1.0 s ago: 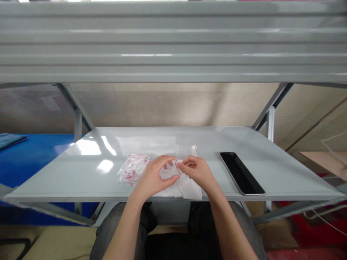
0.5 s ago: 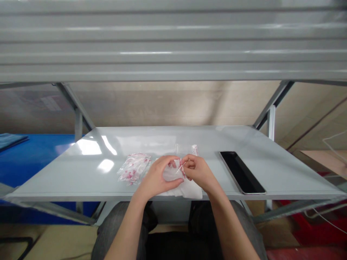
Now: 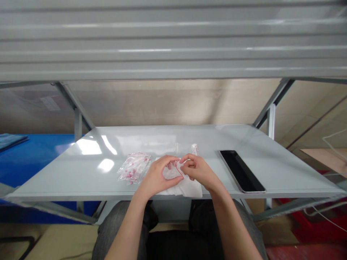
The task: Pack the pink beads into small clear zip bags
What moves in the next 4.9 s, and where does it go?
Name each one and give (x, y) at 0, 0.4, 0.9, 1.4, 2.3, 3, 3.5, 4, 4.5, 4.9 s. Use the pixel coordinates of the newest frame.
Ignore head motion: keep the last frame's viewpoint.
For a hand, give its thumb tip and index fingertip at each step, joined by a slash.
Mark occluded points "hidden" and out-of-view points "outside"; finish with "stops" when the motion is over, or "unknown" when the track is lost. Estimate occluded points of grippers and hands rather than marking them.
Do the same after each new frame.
small clear zip bag with red strip: (173, 170) (171, 167) (173, 165) (174, 165) (177, 164) (173, 164) (179, 176) (179, 179) (181, 183) (180, 178)
left hand: (181, 176)/(180, 162) (178, 172)/(178, 160) (176, 172)/(177, 162) (175, 172)/(177, 162) (174, 169)/(178, 161) (182, 168)/(172, 147) (173, 167)/(170, 176) (177, 171)/(175, 179) (179, 174)/(178, 181) (176, 171)/(174, 178)
right hand: (182, 169)/(181, 165) (195, 151)/(194, 153) (188, 153)/(184, 156) (187, 153)/(183, 156) (187, 153)/(182, 156) (177, 162)/(184, 168) (186, 172)/(194, 176) (186, 171)/(186, 163) (182, 174)/(183, 176) (181, 167)/(182, 172)

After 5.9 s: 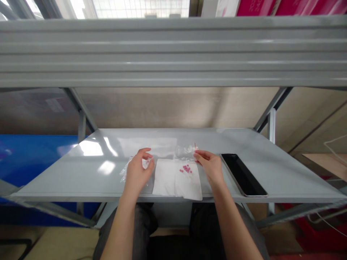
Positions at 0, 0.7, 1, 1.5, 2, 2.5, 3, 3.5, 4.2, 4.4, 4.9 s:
small clear zip bag with red strip: hidden (143, 165) (174, 170) (181, 172) (180, 174) (178, 184) stops
left hand: (152, 159)/(151, 150) (141, 160)/(144, 160) (175, 169)/(183, 171) (180, 176)/(190, 179) (180, 179)/(187, 177) (181, 177)/(171, 193) (174, 181)/(171, 190) (193, 194)/(186, 165) (178, 187)/(180, 173) (173, 188)/(176, 176) (194, 201)/(188, 168)
right hand: (193, 153)/(194, 152) (186, 158)/(185, 154) (181, 158)/(178, 166) (183, 164)/(187, 172) (187, 168)/(188, 170) (172, 189)/(180, 188) (182, 181)/(185, 185) (190, 181)/(192, 183) (192, 176)/(196, 182) (196, 178)/(201, 183) (188, 180)/(191, 184)

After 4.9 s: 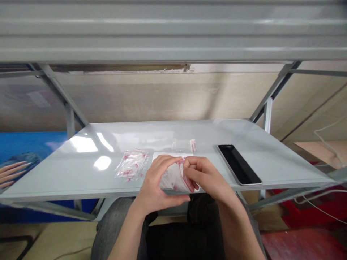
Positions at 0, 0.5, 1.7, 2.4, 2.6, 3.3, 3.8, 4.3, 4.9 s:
small clear zip bag with red strip: (175, 176) (171, 172) (168, 160) (167, 159) (165, 159) (181, 162) (183, 152) (182, 153) (177, 155)
left hand: (191, 194)/(184, 162) (179, 180)/(175, 158) (168, 167)/(173, 156) (173, 164)/(173, 149) (173, 162)/(172, 146) (177, 159)/(179, 158) (185, 172)/(176, 156) (183, 171)/(179, 166) (173, 165)/(169, 171)
right hand: (184, 174)/(188, 178) (182, 160)/(186, 172) (185, 151)/(179, 150) (188, 150)/(181, 151) (195, 147)/(189, 148) (185, 158)/(189, 162) (197, 146)/(198, 151) (194, 147)/(196, 150) (186, 154)/(189, 149)

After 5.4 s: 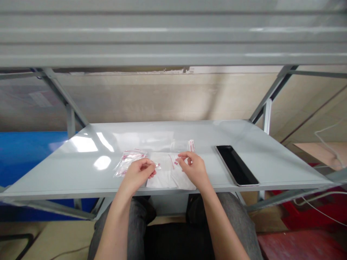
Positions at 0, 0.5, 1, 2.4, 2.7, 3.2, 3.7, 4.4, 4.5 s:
small clear zip bag with red strip: (164, 163) (162, 163) (164, 161) (166, 160) (166, 160) (165, 157) (165, 150) (164, 152) (164, 152)
left hand: (159, 166)/(156, 170) (160, 161)/(156, 168) (165, 152)/(158, 159) (172, 153)/(167, 158) (172, 154)/(168, 159) (169, 154)/(166, 156) (164, 150)/(163, 152) (166, 152)/(165, 155) (166, 151)/(165, 155)
right hand: (179, 159)/(178, 157) (181, 157)/(179, 158) (182, 157)/(180, 158) (186, 161)/(171, 143) (187, 161)/(170, 146) (189, 162)/(178, 143) (182, 160)/(172, 149) (183, 163)/(172, 149) (184, 163)/(176, 140)

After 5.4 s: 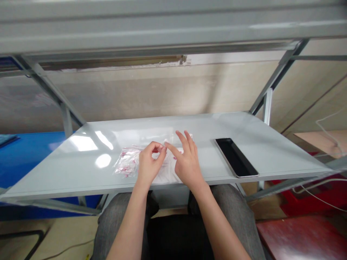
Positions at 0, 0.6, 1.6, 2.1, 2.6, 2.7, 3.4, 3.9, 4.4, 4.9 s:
small clear zip bag with red strip: (164, 150) (162, 148) (167, 152) (167, 153) (164, 154) (164, 151) (163, 160) (166, 159) (169, 162) (167, 164)
left hand: (165, 148)/(164, 151) (163, 148)/(162, 149) (165, 154)/(166, 152) (163, 152)/(165, 152) (159, 148)/(158, 148) (157, 148)/(156, 148) (171, 160)/(168, 168) (166, 163)/(161, 171) (171, 167)/(168, 173) (168, 166)/(163, 174)
right hand: (181, 154)/(165, 140) (176, 151)/(175, 137) (176, 149)/(173, 149) (175, 149)/(172, 149) (175, 149)/(176, 138) (175, 149)/(176, 140) (173, 158)/(176, 165) (177, 158)/(182, 165) (165, 166)/(173, 177) (166, 167)/(168, 175)

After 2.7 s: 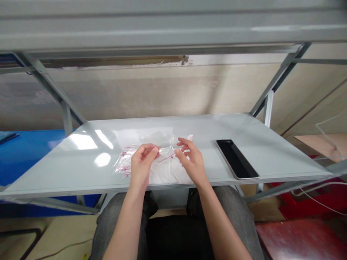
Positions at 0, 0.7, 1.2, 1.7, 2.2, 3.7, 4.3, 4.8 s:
small clear zip bag with red strip: (165, 152) (163, 160) (167, 160) (169, 163) (167, 165) (184, 142) stops
small clear zip bag with red strip: hidden hidden hidden hidden hidden hidden (133, 154) (143, 144)
left hand: (158, 148)/(156, 148) (172, 161)/(169, 169) (167, 164)/(161, 172) (171, 167)/(169, 174) (169, 167)/(164, 175) (134, 161)/(131, 155) (128, 158)/(128, 157) (128, 153)/(133, 154)
right hand: (176, 150)/(177, 141) (173, 158)/(177, 166) (178, 158)/(182, 165) (166, 167)/(173, 178) (167, 167)/(169, 176) (193, 134)/(197, 138) (174, 146)/(174, 153) (168, 149)/(165, 149)

